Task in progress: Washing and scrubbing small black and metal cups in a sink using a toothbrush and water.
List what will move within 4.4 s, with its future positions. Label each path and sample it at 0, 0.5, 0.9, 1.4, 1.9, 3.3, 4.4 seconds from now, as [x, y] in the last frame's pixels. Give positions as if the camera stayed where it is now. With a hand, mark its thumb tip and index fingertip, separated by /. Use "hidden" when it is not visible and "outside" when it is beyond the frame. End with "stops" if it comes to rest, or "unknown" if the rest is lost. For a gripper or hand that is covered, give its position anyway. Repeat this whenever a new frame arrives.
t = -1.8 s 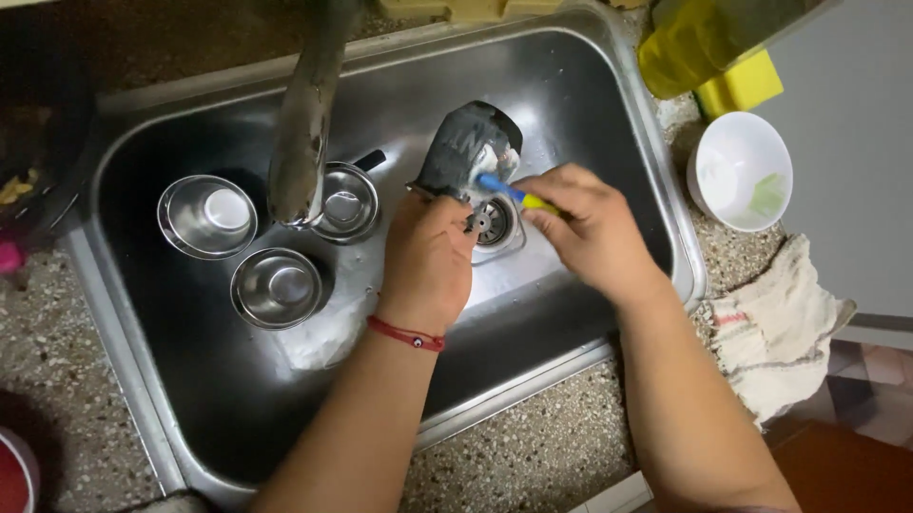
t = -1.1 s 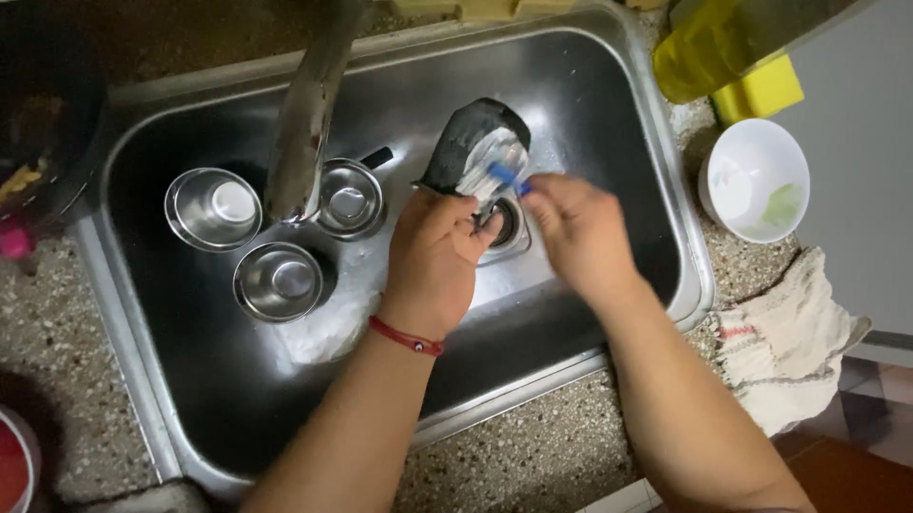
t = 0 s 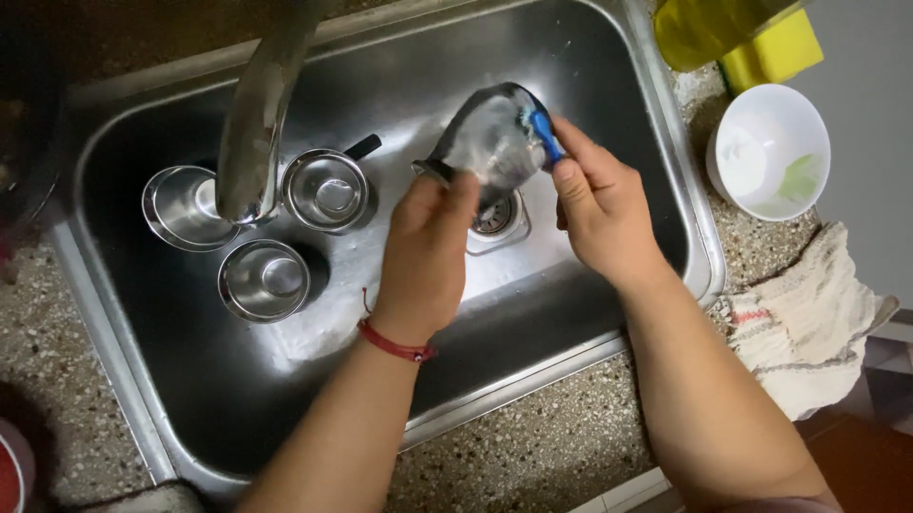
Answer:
black metal cup with white lettering: [488, 143] [465, 141] [466, 136] stops
blue and yellow toothbrush: [553, 154] [510, 184] [525, 173] [502, 190] [508, 188] [515, 190] [503, 195]
left hand: [468, 175]/[473, 208] [413, 175]/[445, 185] [431, 181]/[459, 170] [416, 167]/[444, 192] [426, 171]/[456, 201] [433, 170]/[465, 193] [459, 172]/[479, 162]
right hand: [562, 160]/[547, 120] [506, 193]/[509, 196] [518, 188]/[522, 181] [493, 194]/[495, 195] [499, 194]/[501, 195] [509, 195]/[512, 193] [500, 198]/[497, 202]

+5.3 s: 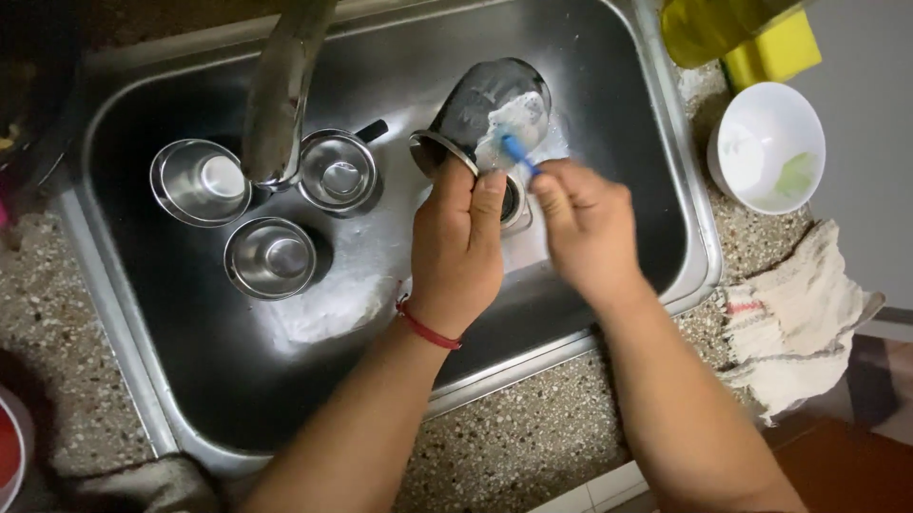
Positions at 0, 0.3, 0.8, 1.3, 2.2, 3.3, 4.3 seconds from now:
blue and yellow toothbrush: [535, 171] [555, 160] [536, 175] [532, 186] [555, 166] [514, 189] [533, 178]
left hand: [491, 174]/[493, 157] [494, 175]/[494, 159] [502, 178]/[500, 145] [517, 184]/[508, 163] [484, 182]/[493, 159] [431, 174]/[453, 163] [442, 168]/[478, 175]
right hand: [532, 173]/[530, 192] [555, 166]/[547, 183] [533, 179]/[532, 189] [536, 191]/[529, 202] [554, 173]/[551, 187] [512, 190]/[516, 192] [527, 184]/[527, 198]

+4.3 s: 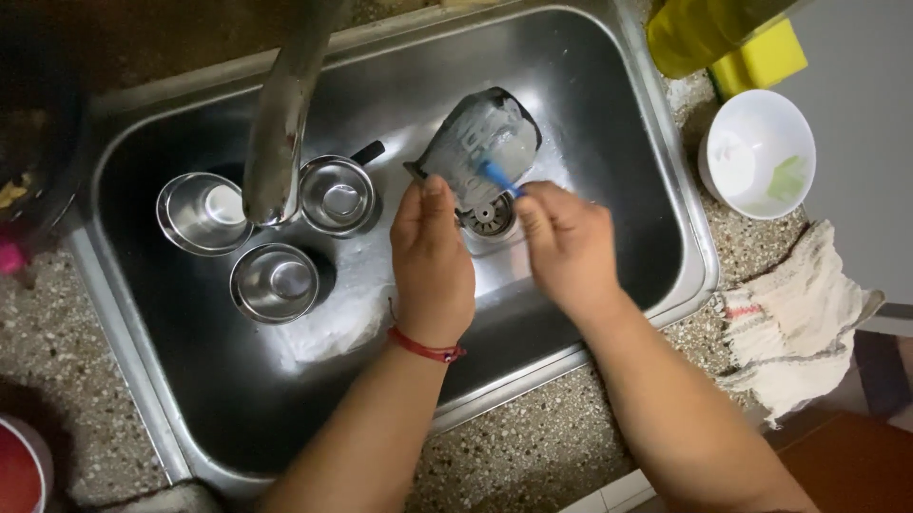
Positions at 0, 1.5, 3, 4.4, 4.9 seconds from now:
black metal cup with white lettering: [478, 147] [484, 151] [480, 165] [482, 157] [488, 162]
blue and yellow toothbrush: [519, 194] [545, 181] [551, 175] [511, 211] [546, 180]
left hand: [429, 190]/[465, 194] [506, 207]/[502, 178] [432, 203]/[468, 195] [470, 206]/[481, 187] [498, 204]/[494, 189]
right hand: [514, 199]/[515, 213] [542, 189]/[534, 204] [553, 177]/[540, 184] [508, 211]/[510, 228] [550, 178]/[534, 203]

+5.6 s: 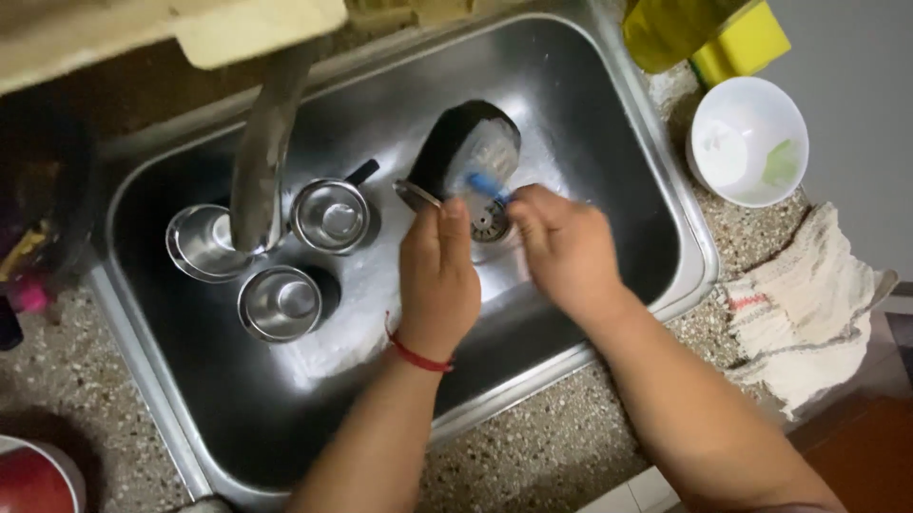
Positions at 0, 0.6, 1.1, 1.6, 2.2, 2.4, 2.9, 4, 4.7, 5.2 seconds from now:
blue and yellow toothbrush: [506, 201] [508, 200] [535, 184] [510, 209] [539, 183] [533, 190] [517, 201] [505, 189] [514, 182] [460, 227]
left hand: [447, 201]/[471, 196] [449, 204]/[429, 172] [404, 172]/[434, 173] [399, 179]/[430, 177] [405, 186]/[429, 190] [399, 172]/[428, 182] [408, 178]/[431, 166] [422, 181]/[459, 215] [469, 187]/[473, 167] [472, 197]/[474, 202]
right hand: [509, 202]/[511, 213] [506, 204]/[516, 211] [532, 192]/[534, 191] [504, 214]/[515, 212] [536, 187]/[532, 196] [529, 193]/[533, 202] [520, 209]/[519, 214] [502, 195]/[506, 206] [516, 185]/[517, 203] [417, 234]/[437, 211]

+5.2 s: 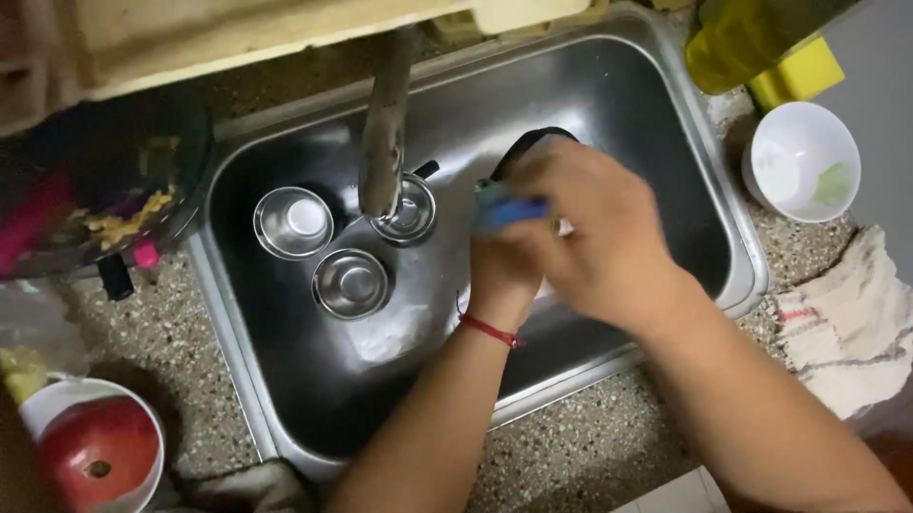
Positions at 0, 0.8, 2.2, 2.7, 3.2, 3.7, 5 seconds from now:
black metal cup with white lettering: [531, 154] [524, 176] [539, 191] [528, 186] [544, 164] [577, 150] [572, 164]
blue and yellow toothbrush: [535, 209] hidden [588, 180] [578, 194] [573, 194] [603, 184] [606, 180]
chrome swivel faucet spout: [385, 128] [526, 84] [517, 74] stops
left hand: [522, 197]/[525, 202] [495, 175]/[506, 180] [506, 165]/[508, 191] [575, 168]/[489, 136] [524, 128]/[514, 103] [643, 196]/[553, 87] [594, 176]/[550, 109]
right hand: [497, 214]/[513, 196] [502, 26]/[518, 17] [573, 151]/[548, 150] [570, 172]/[542, 151] [580, 149]/[544, 157] [606, 114]/[556, 139] [596, 133]/[559, 155]

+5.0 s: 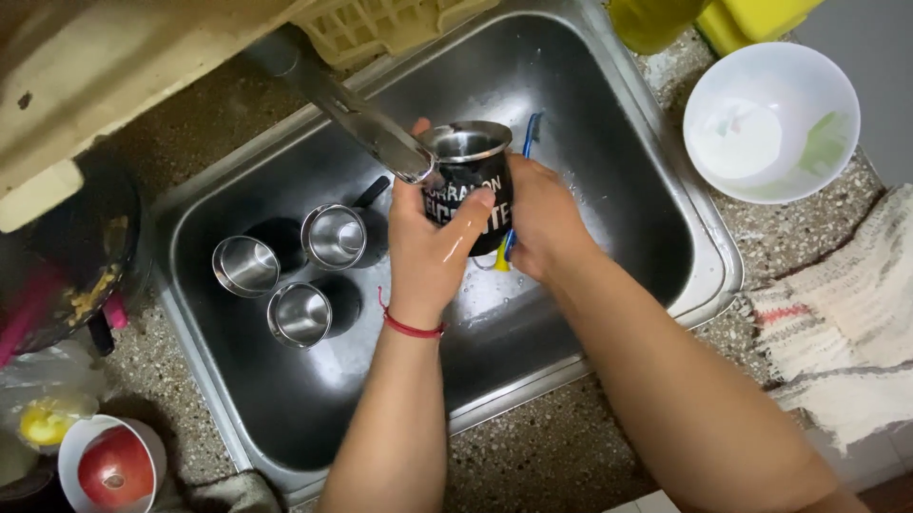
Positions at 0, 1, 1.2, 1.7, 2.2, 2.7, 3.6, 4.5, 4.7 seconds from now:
black metal cup with white lettering: [468, 185] [464, 189] [475, 179] [460, 162] [468, 163] [468, 162] [462, 175] [444, 181] [445, 183]
blue and yellow toothbrush: [518, 192] [514, 194] [524, 186] [506, 198] [512, 194] [513, 194] [513, 208] [496, 215] [495, 215]
left hand: [482, 200]/[427, 135] [482, 196]/[418, 130] [513, 236]/[420, 112] [506, 213]/[395, 113] [508, 222]/[428, 125] [496, 215]/[434, 147] [503, 243]/[443, 167] [388, 162]/[417, 142] [402, 186]/[369, 132]
right hand: [492, 146]/[466, 173] [519, 127]/[464, 180] [513, 128]/[472, 140] [499, 130]/[449, 146] [514, 132]/[464, 158] [523, 131]/[488, 172] [515, 146]/[475, 189] [500, 156]/[462, 168] [482, 167]/[455, 186]

